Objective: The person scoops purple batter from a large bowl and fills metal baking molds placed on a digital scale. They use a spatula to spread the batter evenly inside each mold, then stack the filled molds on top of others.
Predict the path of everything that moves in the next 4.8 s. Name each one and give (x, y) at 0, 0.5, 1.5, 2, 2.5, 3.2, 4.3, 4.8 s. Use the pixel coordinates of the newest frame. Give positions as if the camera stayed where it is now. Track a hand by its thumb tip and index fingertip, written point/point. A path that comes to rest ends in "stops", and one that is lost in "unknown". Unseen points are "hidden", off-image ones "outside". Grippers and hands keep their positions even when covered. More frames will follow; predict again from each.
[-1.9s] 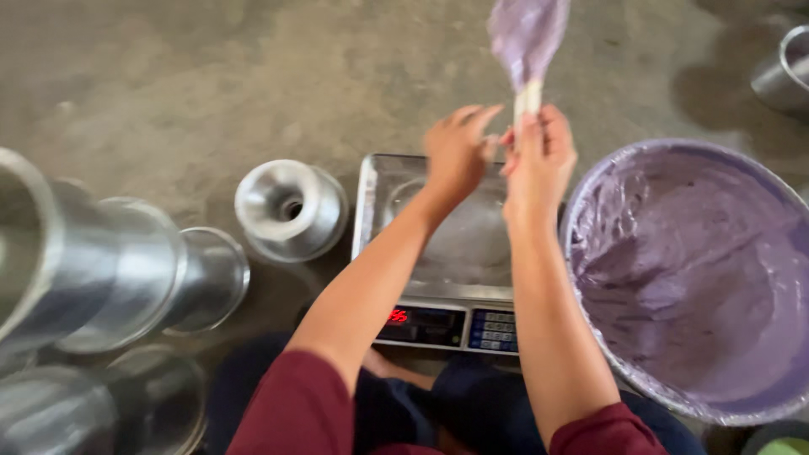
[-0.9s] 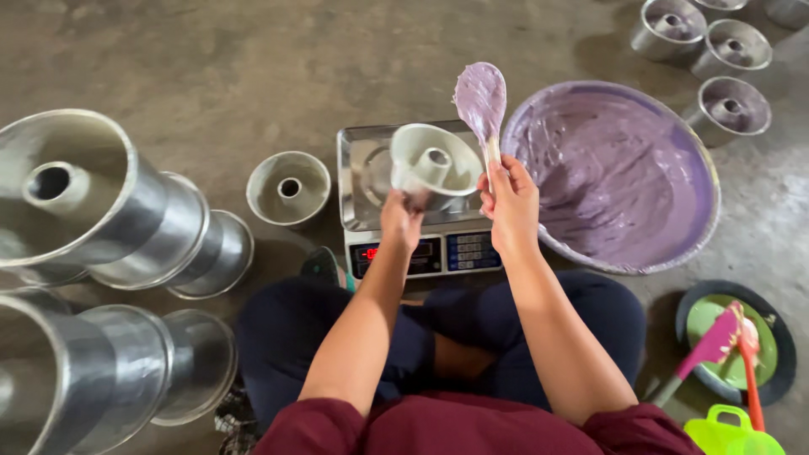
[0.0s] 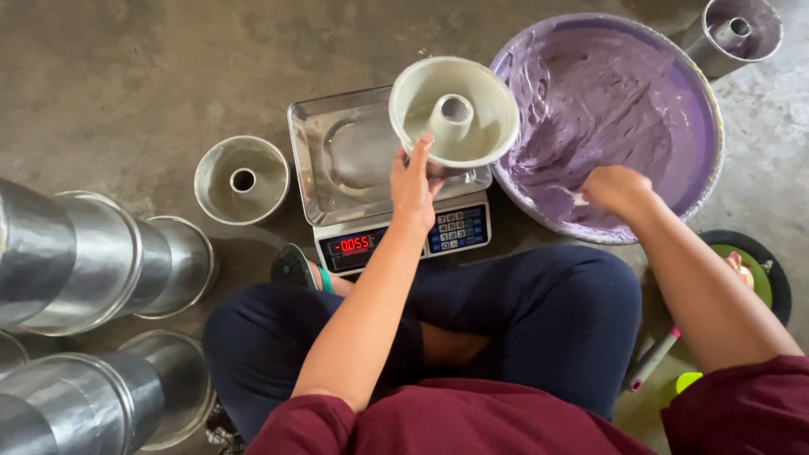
white plastic paddle spatula: (564, 198) (590, 159) (559, 160) (556, 186) (572, 93) (615, 74) (572, 133) (577, 168)
small metal tube cake mold: (453, 116) (461, 121) (446, 124) (441, 127) (475, 132) (567, 158) (499, 123) (498, 123)
left hand: (427, 138)/(421, 138) (432, 144)/(426, 145) (406, 144)/(412, 148) (393, 146)/(402, 147) (434, 145)/(434, 152) (520, 154)/(512, 165) (443, 144)/(452, 150) (441, 139)/(453, 147)
right hand: (594, 195)/(593, 194) (624, 170)/(620, 166) (599, 175)/(598, 172) (597, 194)/(590, 191) (588, 139)/(585, 132) (729, 95)/(708, 87) (602, 152)/(601, 144) (612, 176)/(599, 171)

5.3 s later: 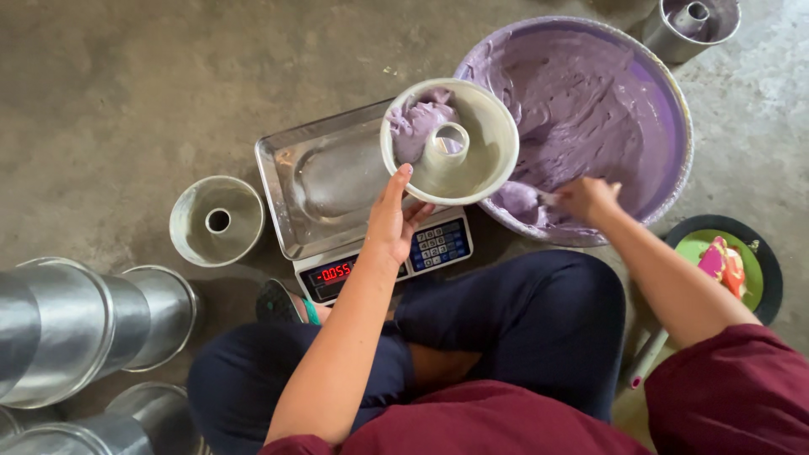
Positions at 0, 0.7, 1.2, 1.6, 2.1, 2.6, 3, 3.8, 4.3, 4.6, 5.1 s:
white plastic paddle spatula: (528, 198) (582, 57) (550, 99) (608, 94) (562, 159) (376, 171) (376, 163) (571, 215) (544, 165) (350, 179) (374, 194)
small metal tube cake mold: (449, 143) (510, 149) (515, 148) (498, 160) (369, 175) (360, 182) (360, 182) (360, 182) (360, 182) (368, 177) (383, 171)
left hand: (404, 170)/(414, 172) (481, 174)/(471, 176) (486, 182)/(473, 174) (470, 191)/(465, 189) (372, 208)/(364, 202) (305, 239)/(297, 230) (274, 252)/(269, 239) (511, 221)/(513, 213) (445, 230)/(440, 219) (348, 223)/(337, 207) (372, 232)/(353, 204)
right hand: (561, 203)/(562, 199) (649, 94)/(649, 87) (614, 102)/(607, 100) (646, 125)/(637, 122) (594, 166)/(598, 164) (421, 195)/(420, 178) (415, 202)/(408, 193) (601, 210)/(590, 211) (592, 176)/(569, 173) (406, 198)/(379, 177) (412, 213)/(407, 199)

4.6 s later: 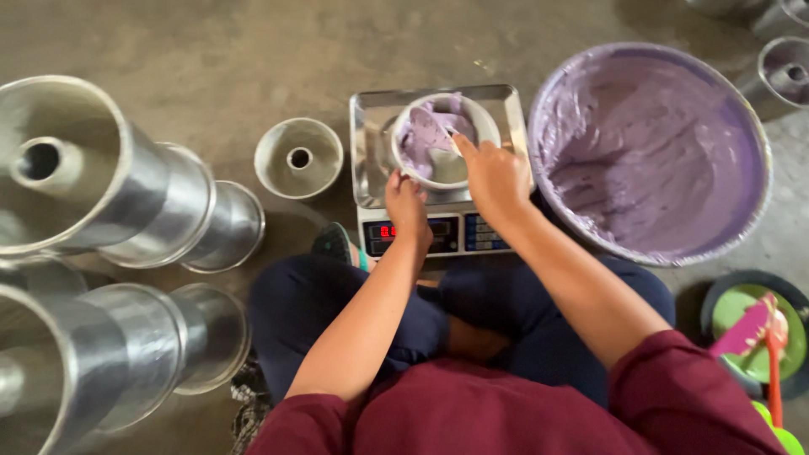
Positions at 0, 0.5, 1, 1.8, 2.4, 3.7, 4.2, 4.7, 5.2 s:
white plastic paddle spatula: (436, 131) (445, 157) (629, 140) (590, 213) (443, 136) (460, 121) (486, 102) (462, 120) (452, 137)
small metal tube cake mold: (444, 140) (455, 141) (438, 138) (438, 138) (451, 145) (471, 149) stops
left hand: (411, 180)/(404, 166) (430, 193)/(418, 167) (525, 220)/(526, 212) (536, 217)/(536, 211) (403, 167)/(409, 166) (418, 154)/(422, 147) (454, 162)/(424, 118) (404, 169)/(387, 145) (429, 162)/(426, 150)
right hand: (479, 158)/(460, 136) (475, 179)/(471, 168) (642, 192)/(630, 186) (612, 214)/(603, 209) (466, 140)/(456, 121) (488, 106)/(496, 102) (519, 102)/(531, 94) (489, 111)/(501, 104) (467, 138)/(464, 124)

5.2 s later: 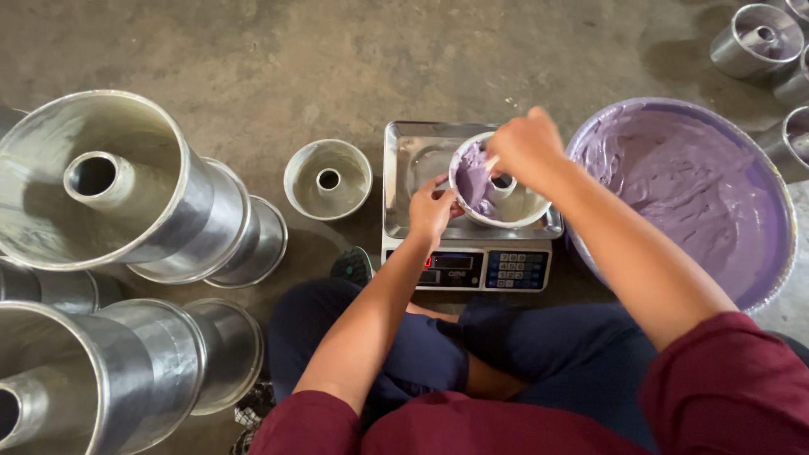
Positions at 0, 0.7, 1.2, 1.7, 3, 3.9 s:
white plastic paddle spatula: (482, 171) (487, 149) (500, 139) (467, 144) (476, 141) (490, 157)
small metal tube cake mold: (502, 181) (502, 176) (485, 177) (476, 180) (468, 175) (465, 177)
left hand: (452, 191)/(449, 178) (456, 195)/(453, 180) (449, 208)/(442, 201) (439, 195)/(435, 192) (421, 179)/(410, 171) (431, 202)/(423, 199)
right hand: (497, 173)/(495, 159) (492, 142)/(497, 125) (516, 114)/(537, 90) (484, 118)/(488, 120) (505, 140)/(509, 140) (526, 165)/(522, 165)

